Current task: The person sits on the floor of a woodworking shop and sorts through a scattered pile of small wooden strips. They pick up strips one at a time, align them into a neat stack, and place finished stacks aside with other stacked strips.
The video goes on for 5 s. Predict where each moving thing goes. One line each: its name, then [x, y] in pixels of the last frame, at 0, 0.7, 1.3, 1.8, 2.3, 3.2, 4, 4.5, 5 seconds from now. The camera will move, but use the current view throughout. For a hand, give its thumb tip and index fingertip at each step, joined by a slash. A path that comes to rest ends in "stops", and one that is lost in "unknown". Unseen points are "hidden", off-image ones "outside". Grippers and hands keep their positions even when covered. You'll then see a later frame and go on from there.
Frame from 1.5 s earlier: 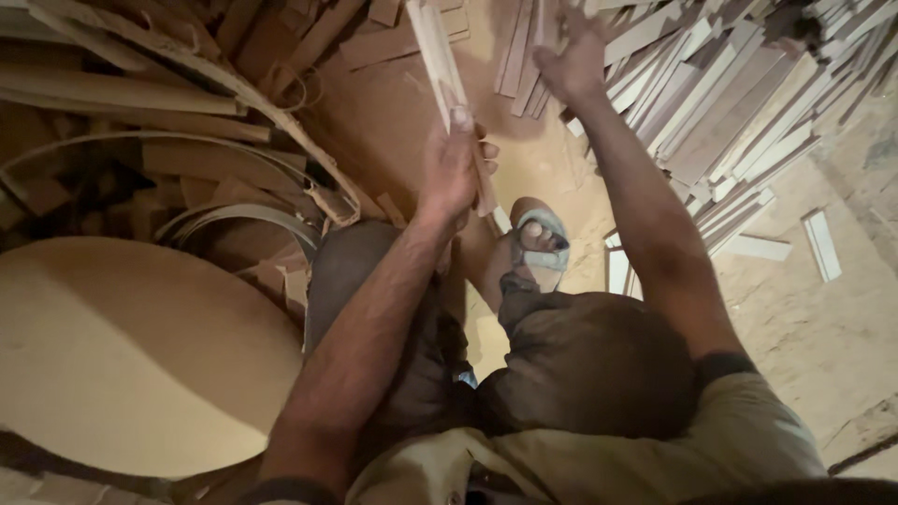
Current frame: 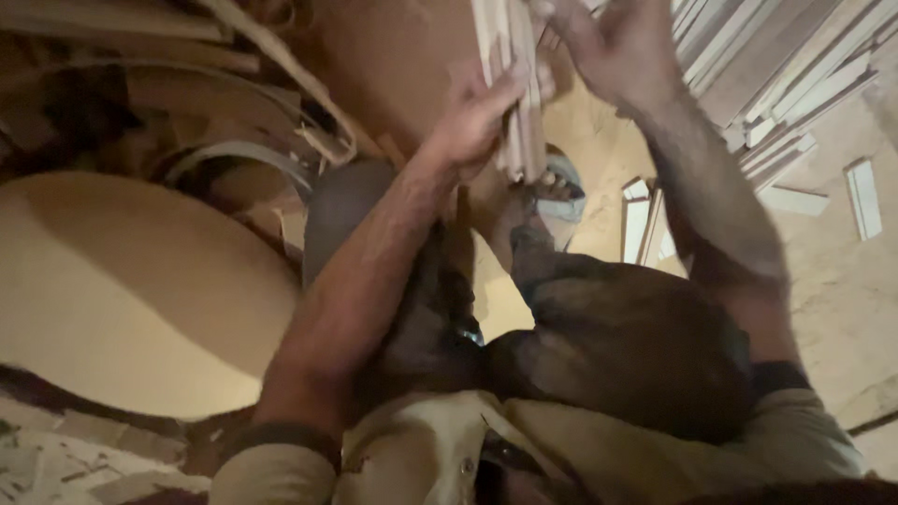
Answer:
stack of wooden strips: [511, 77] [492, 126] [484, 107] [446, 73] stops
bundle of pale wooden strips: hidden hidden hidden hidden hidden [543, 1] [478, 11] [477, 50] [490, 51]
left hand: [523, 70]/[536, 64] [485, 40]/[478, 32] [485, 33]/[466, 1] [470, 35]/[443, 6] [488, 40]/[475, 19] [416, 18]/[409, 1] [471, 41]/[487, 43] [458, 26]/[496, 32] [479, 31]/[509, 39]
right hand: [523, 73]/[524, 7] [480, 137]/[484, 108] [453, 118]/[467, 100] unknown

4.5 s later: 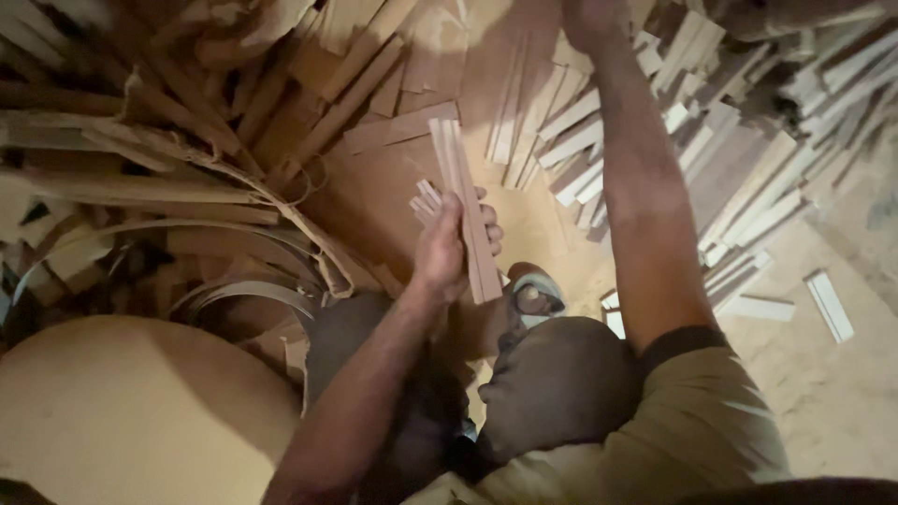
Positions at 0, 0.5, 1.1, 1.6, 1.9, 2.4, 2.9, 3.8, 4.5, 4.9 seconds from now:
stack of wooden strips: [438, 217] [438, 217] [438, 217] [438, 217] [438, 217] [438, 217] [438, 217] [455, 232] [469, 233] [468, 232]
bundle of pale wooden strips: [464, 210] [476, 209] [507, 225] [497, 223] [479, 212] [441, 186] [458, 193] [488, 207] [478, 214] [477, 212]
yellowish wooden strip: hidden hidden [498, 275] [509, 218] [473, 187] hidden hidden hidden hidden hidden
left hand: [447, 194]/[481, 195] [465, 195]/[492, 198] [494, 213]/[532, 223] [477, 213]/[517, 216] [478, 220]/[505, 214] [449, 193]/[455, 191] [449, 195]/[469, 179] [458, 213]/[455, 212] [473, 227]/[453, 225] [468, 223]/[459, 220]

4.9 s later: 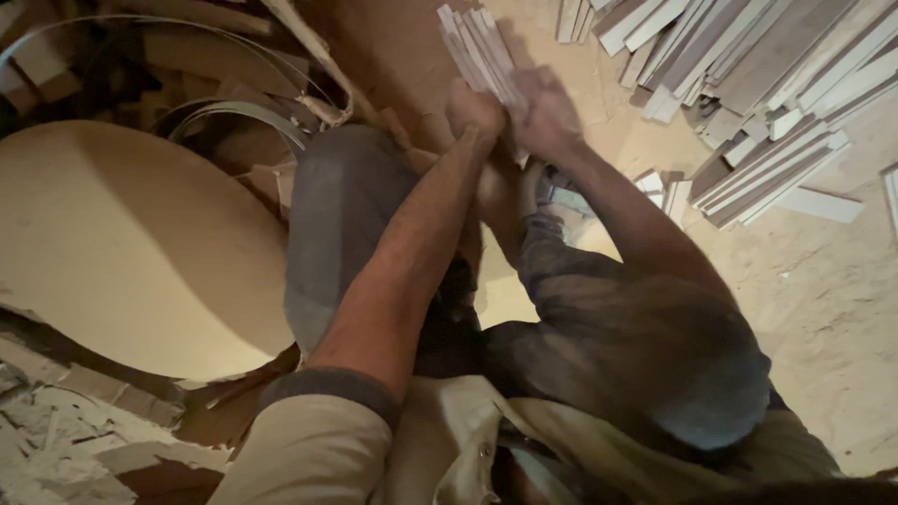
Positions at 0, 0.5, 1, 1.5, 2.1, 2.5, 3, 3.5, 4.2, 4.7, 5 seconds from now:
stack of wooden strips: [487, 77] [491, 72] [491, 78] [477, 55] stops
bundle of light wooden strips: hidden hidden hidden hidden outside [594, 1] [558, 3] [540, 36] [539, 22] [572, 36] [573, 41]
thin wooden strip: hidden hidden hidden hidden hidden hidden hidden hidden [655, 38] [590, 47] [586, 51]
left hand: [488, 76]/[479, 75] [480, 52]/[478, 67] [463, 28]/[479, 56] [516, 32]/[524, 25] [554, 39]/outside [570, 58]/[569, 68] outside/[573, 21] outside/[567, 21] outside outside/[589, 5] outside/[596, 16]
right hand: [514, 106]/[511, 71] [517, 89]/[526, 61] [509, 51]/[499, 69] [552, 10]/outside [627, 6]/outside [678, 25]/outside [765, 61]/[761, 47] [653, 8]/[672, 2] [634, 62]/[659, 44] [581, 36]/[622, 0] [575, 35]/[617, 4]

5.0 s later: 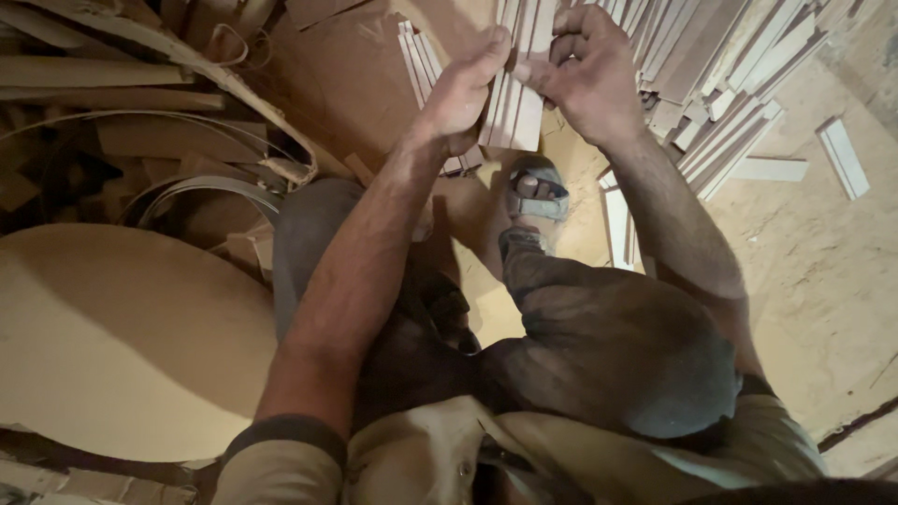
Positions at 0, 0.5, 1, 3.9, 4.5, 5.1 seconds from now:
bundle of light wooden strips: [519, 70] [515, 60] [508, 66] [453, 121] hidden hidden
left hand: [498, 36]/[535, 42] [485, 26]/[523, 17] [490, 23]/[533, 26] [444, 5]/[444, 13] [481, 12]/outside [504, 23]/[485, 9]
right hand: [520, 66]/[552, 32] [527, 51]/[537, 29] [509, 54]/[521, 29] [430, 149]/[442, 117] [590, 39]/[633, 8] [544, 13]/outside

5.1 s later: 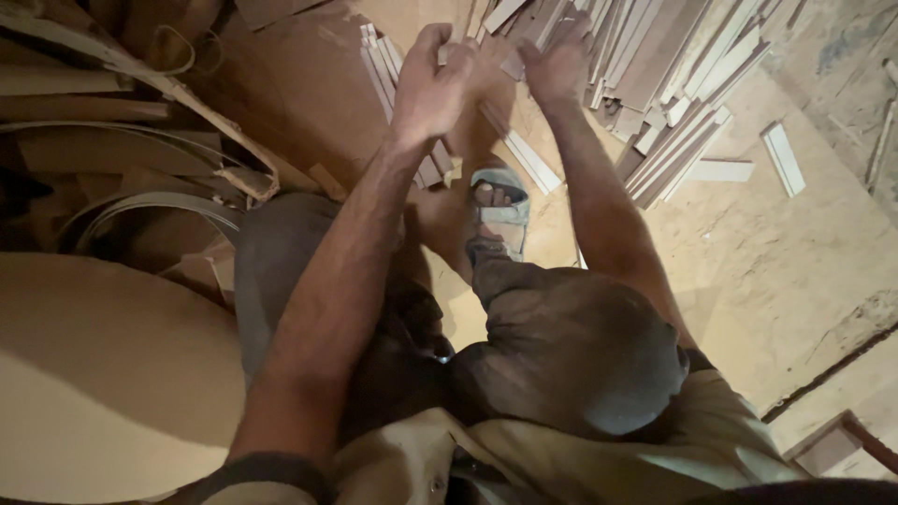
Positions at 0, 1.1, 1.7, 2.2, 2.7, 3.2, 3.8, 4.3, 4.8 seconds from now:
bundle of whitish wooden strips: [540, 31] [521, 75] [505, 65] [528, 137] [474, 45] [479, 44] [466, 82] [425, 25] [443, 27]
left hand: [471, 36]/[450, 19] [508, 80]/[495, 47] [478, 39]/[502, 51] [505, 124]/[536, 144] [511, 72]/[513, 55] [453, 40]/[493, 34] [407, 5]/[476, 33] outside outside
right hand: [509, 23]/outside [525, 114]/[520, 63] [553, 132]/[526, 102] [596, 123]/[570, 95] [685, 64]/[678, 45] [480, 138]/[505, 67] [482, 173]/[480, 114] outside [533, 17]/outside

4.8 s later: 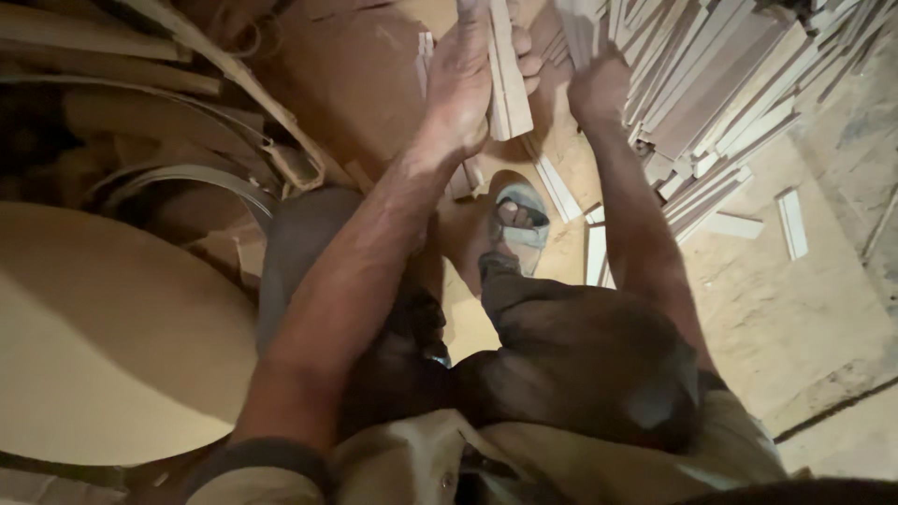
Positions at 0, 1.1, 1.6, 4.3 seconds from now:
stack of wooden strips: [446, 119] [446, 119] [452, 141] [444, 115]
bundle of whitish wooden strips: [505, 59] [511, 117] [474, 125] hidden
left hand: [471, 7]/[511, 25] [511, 79]/[528, 98] [400, 47]/[422, 53] [486, 61]/[521, 72]
right hand: [581, 55]/[594, 34] [533, 85]/[522, 101] [479, 132]/[474, 109] [592, 57]/[609, 43]

